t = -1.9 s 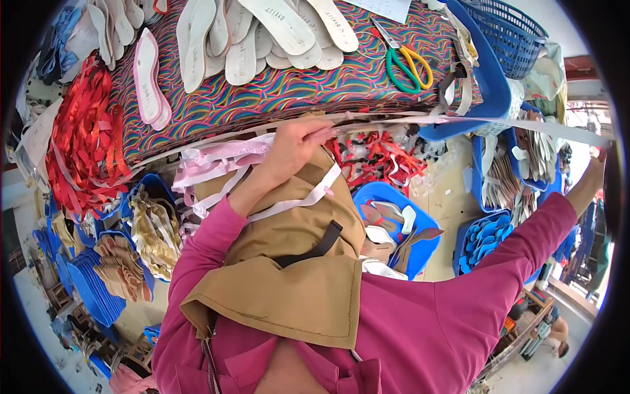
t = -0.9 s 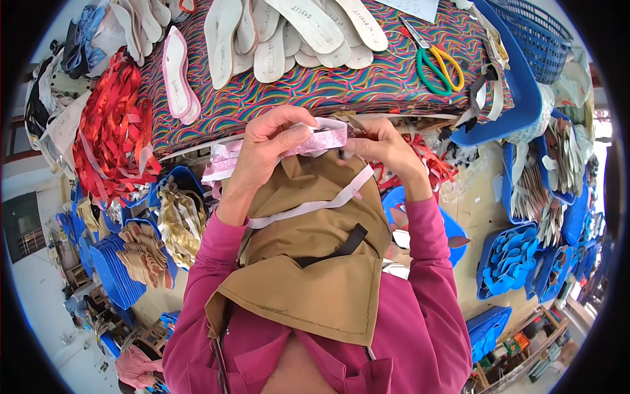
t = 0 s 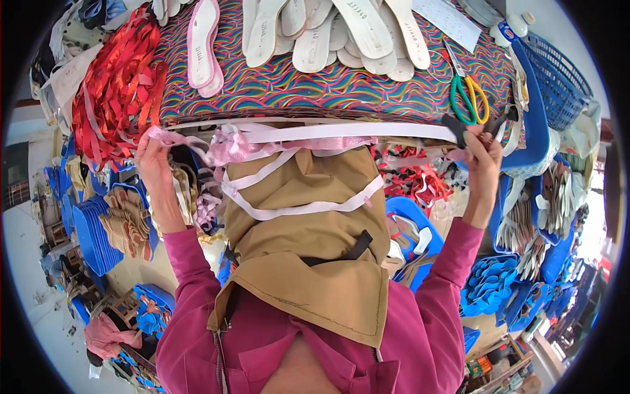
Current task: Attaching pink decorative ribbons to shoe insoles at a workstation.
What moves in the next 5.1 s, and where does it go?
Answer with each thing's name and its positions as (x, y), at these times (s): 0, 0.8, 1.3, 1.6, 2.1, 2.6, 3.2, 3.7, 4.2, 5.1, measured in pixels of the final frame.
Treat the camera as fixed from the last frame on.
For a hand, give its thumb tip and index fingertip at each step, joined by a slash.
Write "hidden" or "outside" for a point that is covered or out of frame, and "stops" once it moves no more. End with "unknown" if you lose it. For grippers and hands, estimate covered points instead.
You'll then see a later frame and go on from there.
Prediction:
pink glitter ribbon: (246, 144) (177, 167) (270, 136) (236, 140) (222, 151) (282, 157) (457, 160) (274, 136) (278, 137) (221, 127)
small dark thread snips: (495, 128) hidden hidden hidden hidden hidden (604, 191) (540, 145) (361, 96) (355, 79)
black tape piece: (454, 128) hidden hidden hidden hidden (586, 155) (594, 161) hidden hidden hidden
left hand: (157, 141)/(156, 130) (94, 181)/(88, 156) (279, 134)/(268, 114) (224, 142)/(214, 123) (175, 161)/(168, 149) (222, 117)/(213, 96) (442, 171)/(432, 178) (241, 103)/(244, 104) (304, 99)/(304, 88) (296, 72)/(303, 78)

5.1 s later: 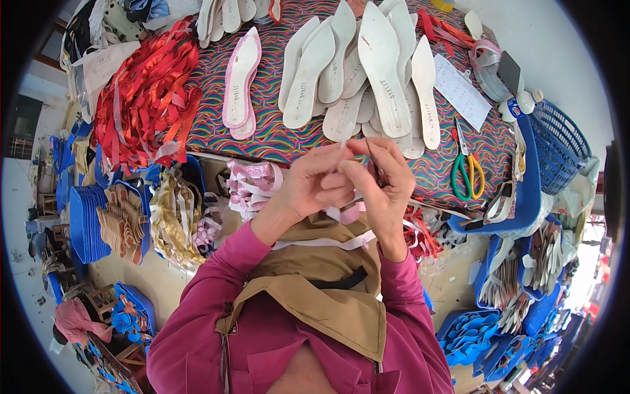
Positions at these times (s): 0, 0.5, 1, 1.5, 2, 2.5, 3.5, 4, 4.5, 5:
pink glitter ribbon: (258, 187) (304, 196) (290, 193) (242, 183) (251, 187) (252, 187) (250, 187) (255, 191) (259, 191) (261, 193)
white pointed insole: (309, 74) (309, 74) (287, 76) (321, 155) (328, 175) (330, 183) (334, 152) (347, 123) (345, 130) (354, 153)
small dark thread snips: (375, 165) (407, 128) (426, 139) (449, 154) (402, 152) (414, 145) (366, 193) (386, 179) (408, 165) (420, 150)
left hand: (330, 154)/(335, 162) (327, 92)/(319, 72) (291, 85)/(290, 62) (321, 170)/(325, 143) (332, 181)/(337, 167) (338, 187)/(341, 174) (340, 149)/(349, 137) (353, 147)/(363, 141) (347, 156)/(364, 155) (362, 200)/(369, 172)
right hand: (359, 161)/(354, 154) (385, 129)/(383, 124) (343, 99)/(344, 93) (418, 142)/(418, 128) (374, 148)/(373, 133) (375, 150)/(368, 139) (349, 188)/(346, 180) (370, 167)/(367, 162) (372, 173)/(368, 167) (384, 154)/(386, 160)

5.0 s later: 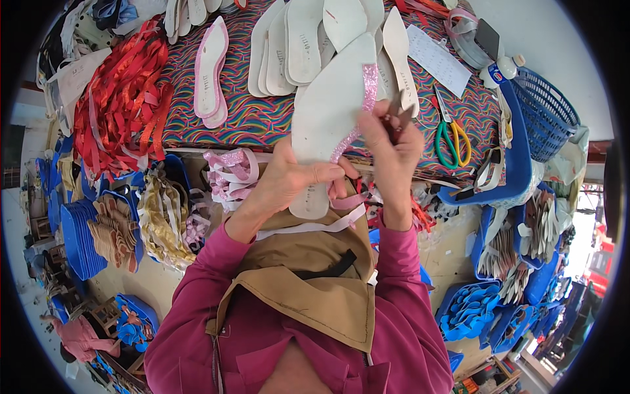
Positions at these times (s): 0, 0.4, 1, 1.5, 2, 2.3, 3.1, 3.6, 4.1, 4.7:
pink glitter ribbon: (233, 175) (236, 176) (221, 173) (221, 171) (298, 181) (266, 191) (232, 163) (235, 166) (222, 169) (219, 168)
white pointed insole: (329, 126) (337, 142) (273, 98) (258, 101) (303, 118) (302, 158) (309, 167) (316, 162) (298, 159) (272, 131)
small dark thread snips: (398, 115) (408, 110) hidden hidden (401, 171) (369, 186) (433, 172) (380, 161) (372, 191) (390, 177)
left hand: (340, 172)/(346, 144) (338, 185)/(348, 167) (304, 122)/(313, 100) (260, 86)/(284, 77) (313, 196)/(329, 161) (279, 177)/(294, 162) (320, 191)/(317, 194) (340, 142)/(352, 122) (295, 115)/(309, 94) (305, 122)/(313, 106)
right hand: (359, 123)/(361, 129) (372, 106)/(373, 101) (355, 172)/(351, 151) (335, 195)/(332, 180) (376, 163)/(372, 152) (355, 178)/(351, 166) (395, 176)/(399, 169) (341, 164)/(343, 155) (336, 185)/(338, 175) (352, 178)/(355, 172)

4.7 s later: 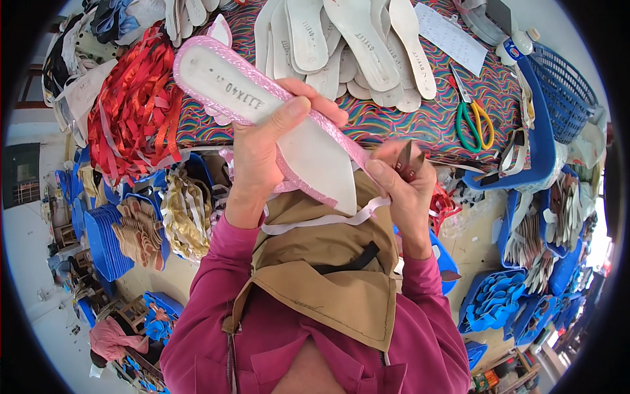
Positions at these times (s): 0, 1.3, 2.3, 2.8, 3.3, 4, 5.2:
pink glitter ribbon: (228, 165) (299, 172) (235, 174) stops
white pointed insole: (276, 123) (222, 75) (262, 103) (260, 109) (287, 108) (287, 89) (313, 159)
small dark thread snips: (408, 164) hidden (342, 139) (339, 139) (343, 102) (345, 181) (378, 116)
left hand: (309, 111)/(316, 93) (242, 81)/(264, 66) (283, 101)/(290, 79) (286, 110)/(291, 87) (315, 141)/(317, 120) (280, 79)/(290, 69) (339, 152)/(351, 151)
right hand: (367, 166)/(369, 160) (448, 212)/(446, 211) (352, 134)/(334, 130) (345, 138)/(333, 134) (323, 121)/(326, 127) (336, 172)/(334, 165) (349, 108)/(342, 100)

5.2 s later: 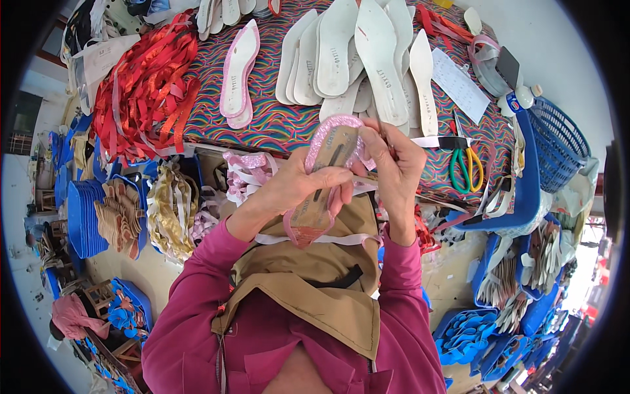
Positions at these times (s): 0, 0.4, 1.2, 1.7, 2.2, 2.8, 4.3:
pink glitter ribbon: (250, 174) (250, 174) (250, 174) (250, 174) (250, 174) (250, 174) (297, 175)
white pointed insole: (323, 177) (324, 178) (330, 176) (332, 175) (326, 191) (238, 66) (240, 65)
small dark thread snips: (387, 150) (361, 150) (353, 150) (383, 155) (385, 152) (353, 147) (450, 168)
left hand: (348, 175)/(357, 177) (348, 173)/(357, 174) (346, 169)/(349, 181) (350, 169)/(356, 176) (347, 201)/(360, 198) (251, 72)/(255, 60) (252, 89)/(243, 70)
right hand: (364, 138)/(358, 129) (366, 152)/(364, 129) (363, 154)/(362, 134) (366, 149)/(372, 137) (361, 150)/(364, 160) (329, 145)/(322, 160) (440, 153)/(443, 141)

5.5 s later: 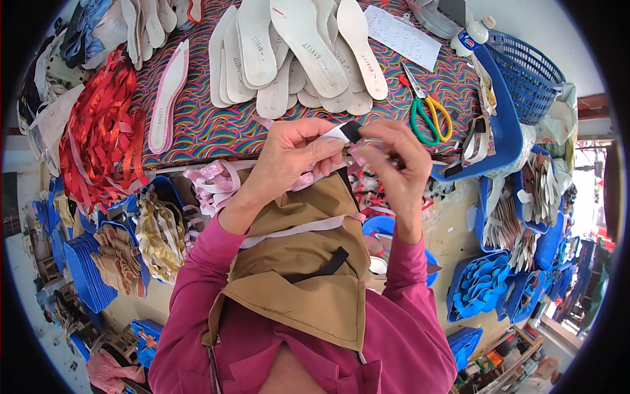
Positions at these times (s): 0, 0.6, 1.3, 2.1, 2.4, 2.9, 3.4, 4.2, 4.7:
pink glitter ribbon: (219, 185) (270, 184) (250, 184) (256, 174) (272, 174) (247, 177) (194, 190) stops
white insole with red mark: (307, 41) (307, 41) (307, 41) (301, 32) (304, 35) (239, 55) (285, 139) (289, 153) (291, 158)
small dark thread snips: (394, 161) (481, 148) (434, 189) (371, 29) (344, 15) (414, 63) (359, 139) (366, 123) (355, 131)
black tape piece: (351, 131) (459, 162) hidden hidden hidden hidden hidden hidden hidden
left hand: (337, 150)/(347, 139) (290, 152)/(299, 148) (264, 148)/(269, 150) (291, 24)/(286, 15) (298, 24)/(290, 11) (226, 46)/(218, 29) (293, 133)/(293, 118) (299, 159)/(300, 138) (299, 164)/(300, 144)
right hand: (369, 145)/(367, 135) (473, 149)/(475, 148) (411, 187)/(410, 180) (346, 37)/(336, 33) (333, 19)/(331, 17) (398, 58)/(391, 44) (335, 143)/(326, 110) (338, 118)/(335, 102) (331, 120)/(327, 103)

